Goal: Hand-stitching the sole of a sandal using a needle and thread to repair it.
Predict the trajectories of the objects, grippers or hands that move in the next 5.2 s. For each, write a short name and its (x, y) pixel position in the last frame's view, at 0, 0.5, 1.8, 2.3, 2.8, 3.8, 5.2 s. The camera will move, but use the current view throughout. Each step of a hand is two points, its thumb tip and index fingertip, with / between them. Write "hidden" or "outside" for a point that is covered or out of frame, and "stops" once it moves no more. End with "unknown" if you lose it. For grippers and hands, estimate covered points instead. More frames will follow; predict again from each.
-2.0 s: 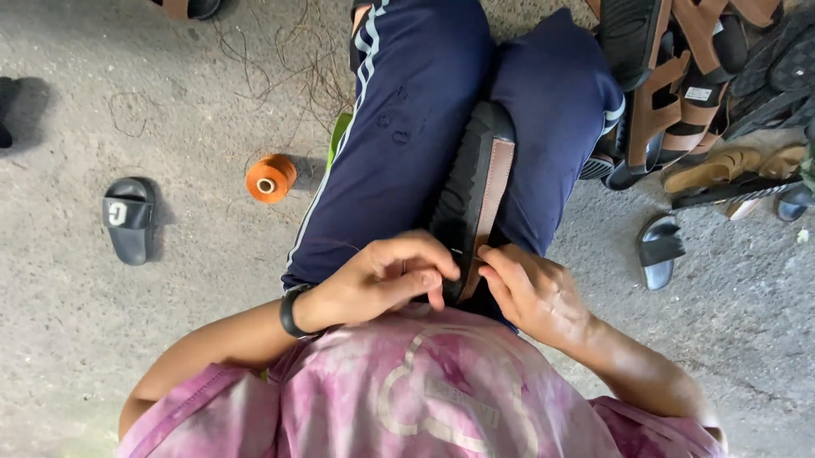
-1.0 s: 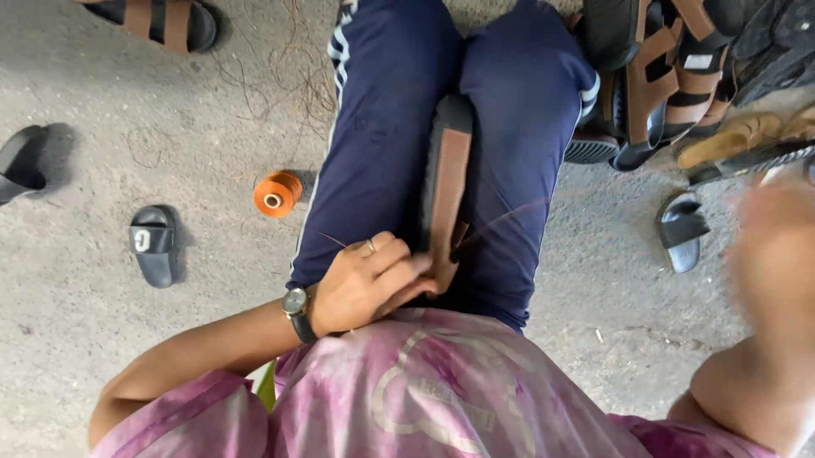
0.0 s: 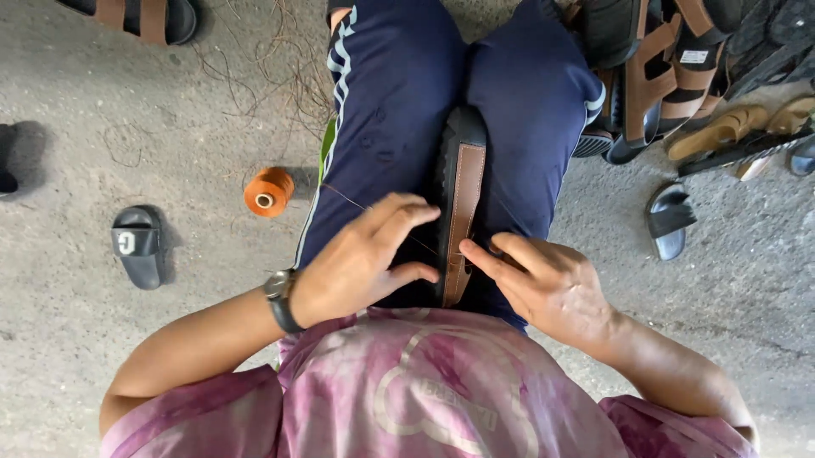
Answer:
stitching awl needle: (497, 254) (466, 247) hidden (512, 266) (504, 244) (466, 243) hidden
orange stitching thread: (414, 238) (437, 246) (498, 259) (446, 213) (429, 234) (437, 239) (499, 236)
left hand: (439, 275)/(438, 212) (460, 271)/(449, 218) (452, 281)/(424, 238) (458, 110)/(470, 160) (450, 267)/(445, 210) (459, 265)/(448, 216) (452, 277)/(415, 250)
right hand: (501, 260)/(464, 245) (478, 258)/(464, 242) (654, 281)/(630, 248) (486, 263)/(477, 264) (507, 249)/(471, 233) (478, 251)/(467, 238) (599, 271)/(582, 232)

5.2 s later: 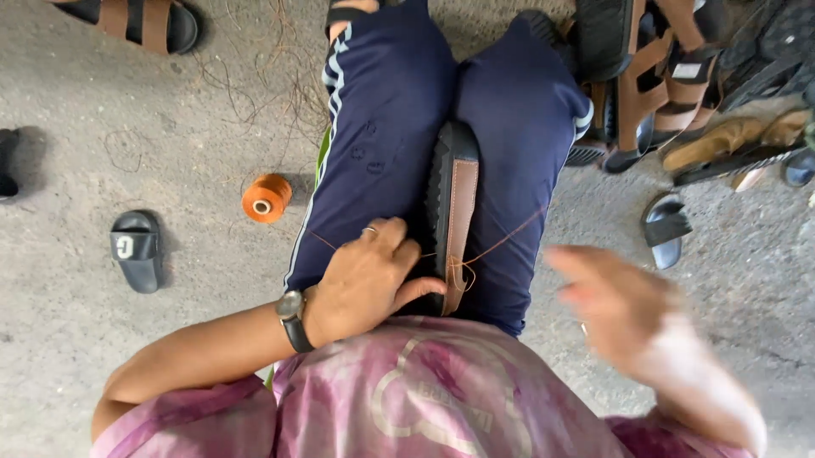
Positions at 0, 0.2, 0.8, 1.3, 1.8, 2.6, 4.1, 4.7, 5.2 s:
stitching awl needle: hidden (501, 299) (493, 246) (465, 244) (467, 248) hidden (466, 234) (461, 238) (479, 246)
orange stitching thread: (490, 248) (467, 271) (421, 237) (437, 239) (441, 247) (512, 227) (428, 228) (436, 235) (466, 255)
left hand: (444, 287)/(408, 261) (439, 252)/(463, 269) (434, 250)/(432, 199) (458, 265)/(446, 215) (439, 263)/(429, 240) (445, 295)/(439, 269) (448, 257)/(443, 204) (431, 246)/(429, 223) (453, 267)/(453, 262)
right hand: (589, 283)/(572, 245) (492, 293)/(481, 261) (502, 251)/(466, 232) (476, 248)/(466, 232) (476, 261)/(464, 239) (690, 238)/(665, 237) (495, 241)/(466, 227) (470, 249)/(465, 224) (499, 263)/(484, 247)

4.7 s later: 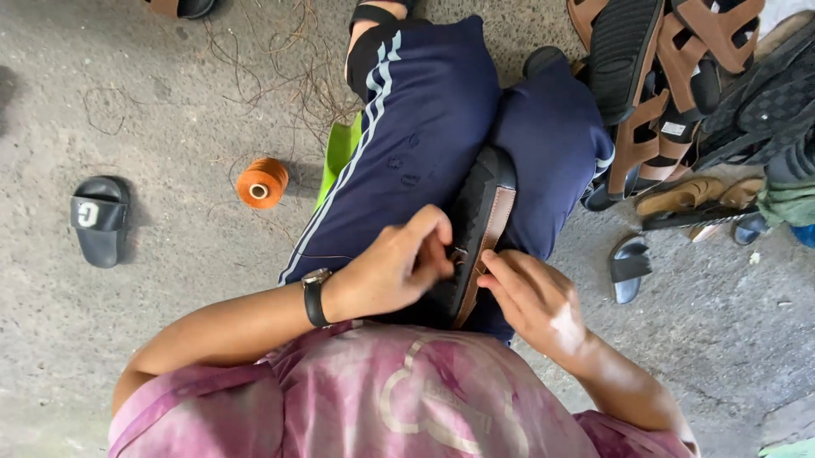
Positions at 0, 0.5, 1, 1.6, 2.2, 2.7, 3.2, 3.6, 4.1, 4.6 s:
black-soled sandal with brown straps: (478, 235) (477, 232) (478, 233) (476, 233) (488, 232) (483, 233) (486, 234) (494, 238) (496, 242) (488, 240)
orange thread spool: (262, 183) (262, 183) (262, 183) (262, 183) (262, 183) (262, 183) (262, 183) (262, 183) (148, 174) (183, 167)
stitching awl needle: (480, 261) (493, 270) (519, 289) (511, 259) (529, 252) (524, 254) (536, 255) (545, 256) (543, 260) (535, 263)
orange stitching thread: (457, 254) (483, 277) (513, 258) (451, 218) (431, 245) (466, 244) (352, 201) stops
left hand: (450, 264)/(453, 242) (474, 288)/(473, 284) (464, 277)/(439, 276) (444, 108)/(428, 121) (469, 230)/(467, 178) (456, 283)/(467, 222) (433, 271)/(449, 219) (225, 206)/(169, 200) (252, 189)/(213, 174) (261, 184)/(214, 163)
right hand: (486, 272)/(487, 248) (509, 288)/(498, 271) (560, 313)/(550, 269) (515, 271)/(506, 248) (537, 256)/(501, 240) (532, 255)/(495, 240) (491, 263)/(490, 246) (529, 258)/(539, 236) (525, 258)/(540, 237) (519, 259)/(531, 238)

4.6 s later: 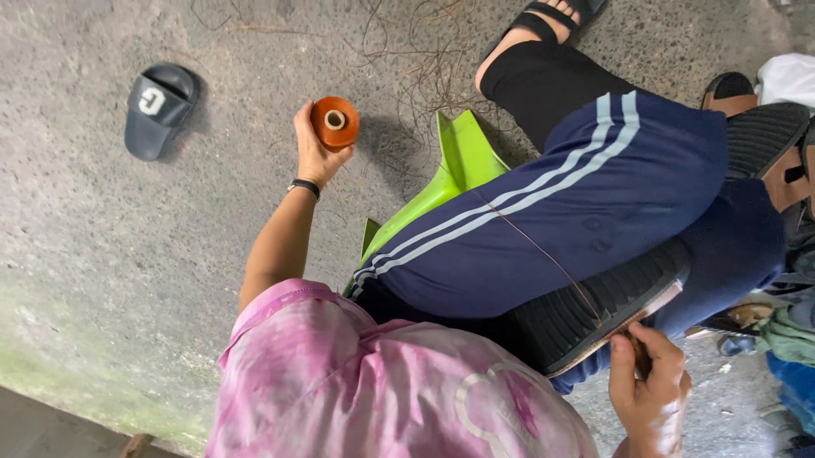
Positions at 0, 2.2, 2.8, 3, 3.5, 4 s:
black-soled sandal with brown straps: (592, 309) (621, 320) (623, 315) stops
orange thread spool: (334, 122) (335, 140) stops
stitching awl needle: (639, 354) hidden (672, 412) (670, 408) (666, 399) (656, 343)
orange stitching thread: (541, 252) (657, 361) (650, 355) (696, 386) (756, 377) outside
left hand: (351, 146)/(315, 106) (601, 371)/(630, 291) (601, 362)/(581, 313) (661, 355)/(619, 367) (770, 342)/(717, 369) (790, 209)/(747, 208)
right hand: (621, 342)/(644, 328) outside/(813, 432) (636, 392)/(631, 379) (688, 408)/(677, 391) (629, 372)/(653, 346) (638, 354)/(668, 327)

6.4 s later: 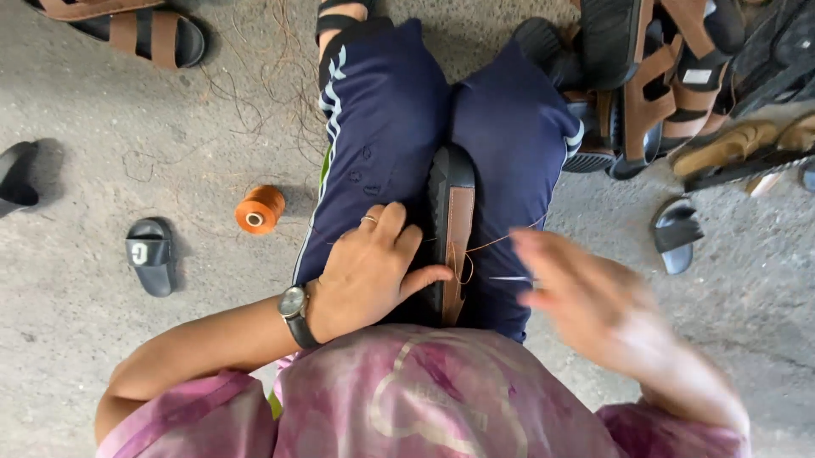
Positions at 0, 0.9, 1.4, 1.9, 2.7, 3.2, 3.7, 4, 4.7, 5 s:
stitching awl needle: (512, 279) (500, 236) (455, 234) (457, 235) (488, 264) (509, 284) (479, 238) (496, 230) (464, 230) (454, 230)
orange stitching thread: (481, 248) (422, 228) (430, 227) (430, 230) (501, 242) (493, 222) (411, 185) (490, 197) (470, 180) (481, 179)
left hand: (449, 276)/(410, 249) (441, 256)/(439, 200) (454, 255)/(445, 201) (425, 243)/(419, 223) (456, 276)/(442, 265) (434, 229)/(463, 251) (367, 95)/(369, 124) (440, 254)/(432, 199) (406, 250)/(416, 256) (428, 247)/(418, 215)
right hand: (545, 291)/(541, 248) (505, 232)/(463, 225) (480, 248)/(461, 228) (461, 247)/(460, 224) (796, 290)/(759, 245) (503, 271)/(486, 263) (486, 256)/(477, 225) (502, 233)/(464, 221) (466, 242)/(468, 218) (470, 246)/(457, 220)

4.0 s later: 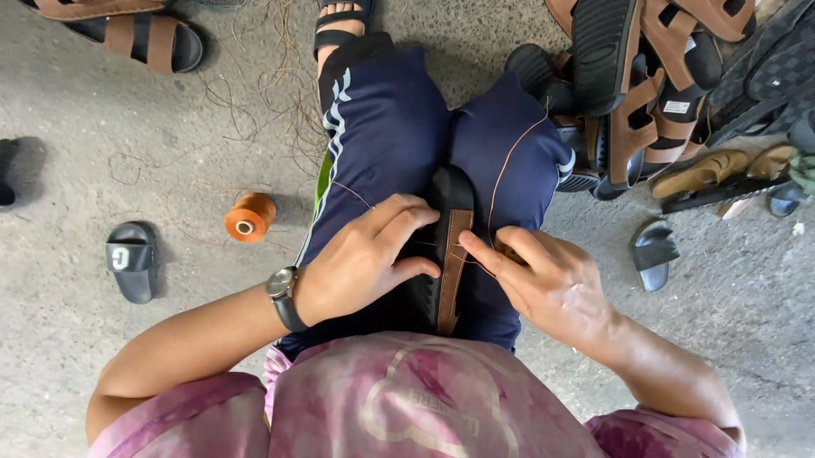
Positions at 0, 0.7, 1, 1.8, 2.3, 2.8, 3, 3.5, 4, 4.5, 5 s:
black-soled sandal with brown straps: (447, 251) (448, 244) (442, 249) (448, 250) (357, 316) (280, 372) (394, 284) (452, 248) (450, 250) (452, 249) (453, 236)
stitching awl needle: (494, 248) (462, 247) (453, 247) (470, 257) (453, 268) (431, 283) (422, 289) (506, 268) (501, 236) (493, 239) (479, 238)
orange stitching thread: (490, 216) (473, 202) (480, 198) (488, 224) (189, 319) (341, 332) (367, 292) (439, 184) (430, 229) (430, 227) (389, 251)
left hand: (440, 271)/(434, 217) (409, 268)/(419, 273) (427, 262)/(417, 231) (454, 281)/(455, 275) unknown
right hand: (500, 251)/(464, 238) (464, 258)/(466, 234) (469, 263)/(457, 238) (502, 265)/(489, 257) (304, 416)/(275, 400) (431, 229)/(433, 183) (428, 320)/(433, 241) (482, 265)/(473, 264) (510, 243)/(471, 227) (513, 250)/(473, 228) (475, 250)/(481, 224)

